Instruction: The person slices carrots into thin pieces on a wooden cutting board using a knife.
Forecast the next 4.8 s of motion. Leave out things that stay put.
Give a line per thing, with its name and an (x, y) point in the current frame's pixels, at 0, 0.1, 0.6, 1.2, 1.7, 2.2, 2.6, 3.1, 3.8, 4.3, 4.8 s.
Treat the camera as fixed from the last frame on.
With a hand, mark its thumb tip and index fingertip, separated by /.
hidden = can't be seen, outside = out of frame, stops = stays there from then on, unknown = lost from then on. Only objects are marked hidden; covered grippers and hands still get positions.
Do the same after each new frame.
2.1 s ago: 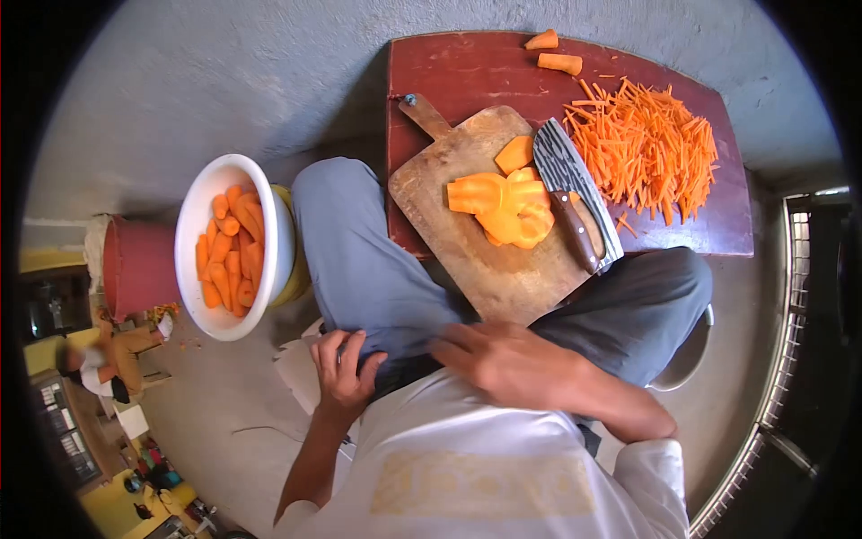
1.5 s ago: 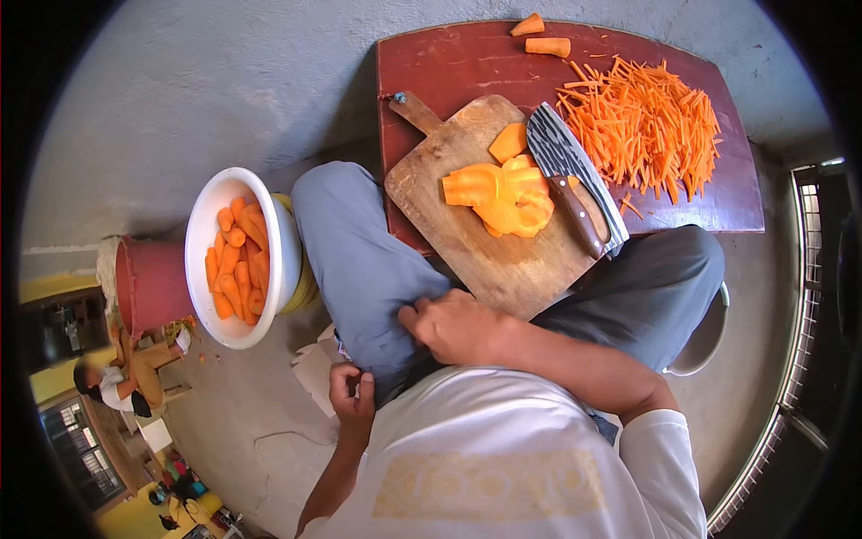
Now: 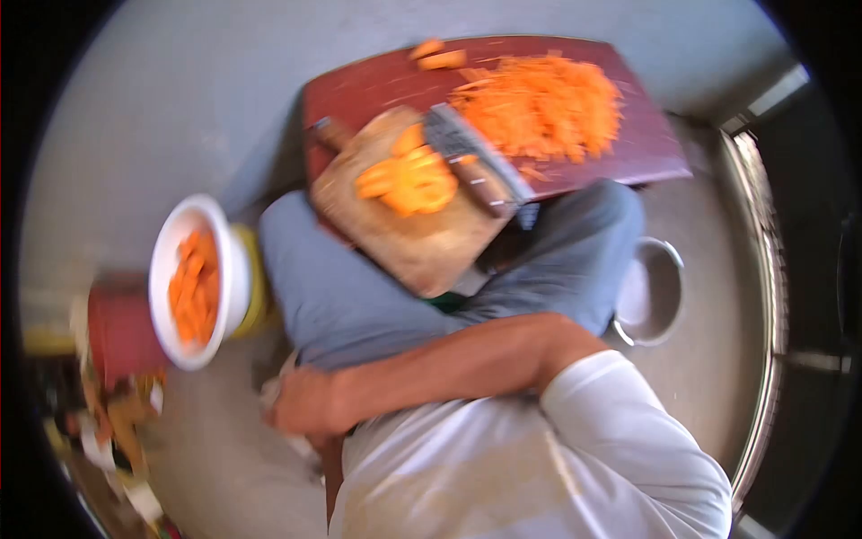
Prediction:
pile of flat carrot slices: (411, 179) (411, 179) (411, 179) (411, 179) (411, 179) (411, 179) (411, 179) (395, 188) (411, 176) stops
left hand: (329, 391)/(328, 384) (330, 379)/(329, 372) (332, 380)/(331, 370) (341, 377)/(340, 365) (363, 348)/(365, 333) (363, 334)/(363, 319) (359, 330)/(360, 313) (361, 346)/(363, 327) (359, 356)/(361, 335) (356, 346)/(352, 321) (360, 358)/(358, 335)
right hand: (315, 422)/(293, 414) (315, 422)/(290, 416) (317, 438)/(299, 431) (332, 441)/(316, 437) (358, 317)/(339, 304) (355, 310)/(342, 306) (379, 213)/(374, 188) (394, 173)/(389, 165) (404, 147)/(407, 142) (338, 334)/(313, 317) (351, 363)/(318, 343)

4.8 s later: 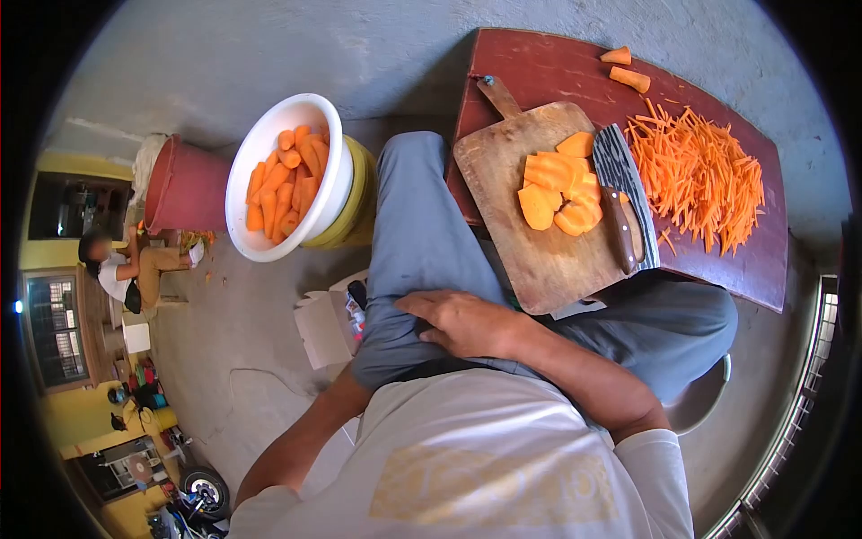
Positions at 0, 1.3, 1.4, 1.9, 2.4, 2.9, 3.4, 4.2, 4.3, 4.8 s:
left hand: (429, 332)/(438, 309) (343, 357)/(347, 351) (344, 352)/(349, 345) (346, 352)/(357, 347) (343, 343)/(349, 334) (330, 342)/(337, 339) (338, 345)/(339, 335) (335, 344)/(344, 338) (336, 346)/(346, 336) (353, 375)/(362, 352)
right hand: (423, 339)/(398, 305) (348, 347)/(347, 345) (351, 351)/(355, 343) (353, 350)/(356, 348) (347, 357)/(339, 353) (343, 345)/(341, 337) (339, 349)/(336, 342) (344, 334)/(337, 329) (342, 334)/(335, 328) (348, 349)/(346, 341)

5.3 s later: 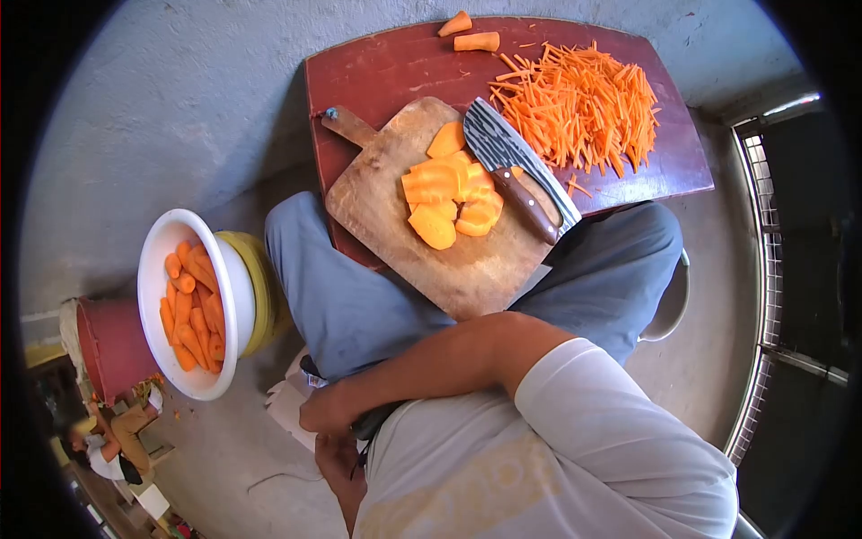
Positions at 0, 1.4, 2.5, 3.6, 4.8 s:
left hand: (345, 442)/(337, 422) (307, 425)/(306, 413) (315, 418)/(318, 412) (414, 450)/(413, 449) (352, 422)/(352, 415)
right hand: (341, 435)/(328, 425) (320, 424)/(314, 415) (312, 432)/(306, 423) (338, 403)/(333, 402) (350, 423)/(343, 425)

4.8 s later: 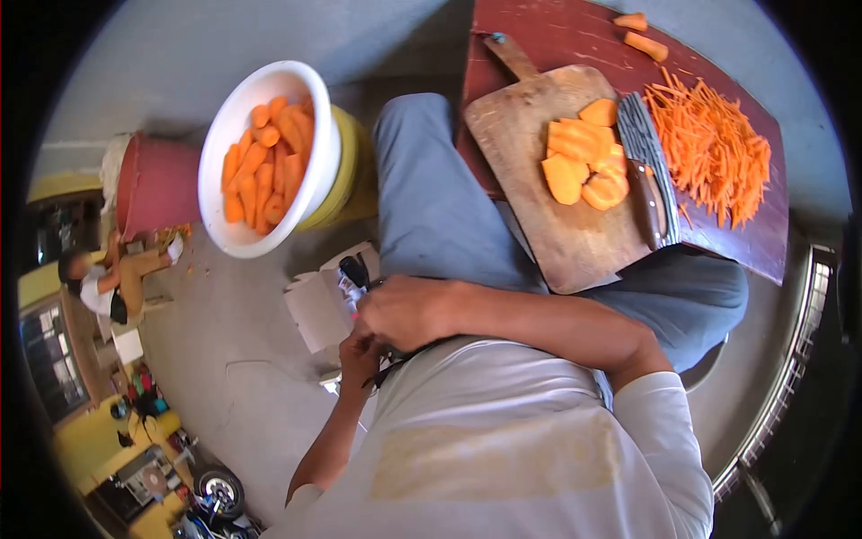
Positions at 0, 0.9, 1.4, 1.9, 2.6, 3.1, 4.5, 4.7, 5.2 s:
cleaver with wooden handle: (646, 166) (646, 166) (646, 166) (646, 166) (646, 166) (646, 166) (674, 172) (681, 189) (676, 207)
left hand: (378, 336)/(381, 329) (401, 337)/(389, 318) (402, 314)/(387, 296) (408, 340)/(398, 312) (413, 331)/(402, 304) (415, 325)/(399, 307) (472, 290)/(500, 252) (571, 219)/(592, 164) (602, 194)/(615, 124)
right hand: (390, 333)/(379, 333) (401, 351)/(400, 340) (386, 355)/(385, 344) (398, 377)/(390, 367) (423, 529)/(404, 527) (417, 383)/(407, 363) (680, 209)/(690, 180) (685, 235)/(699, 218) (687, 253)/(703, 225)

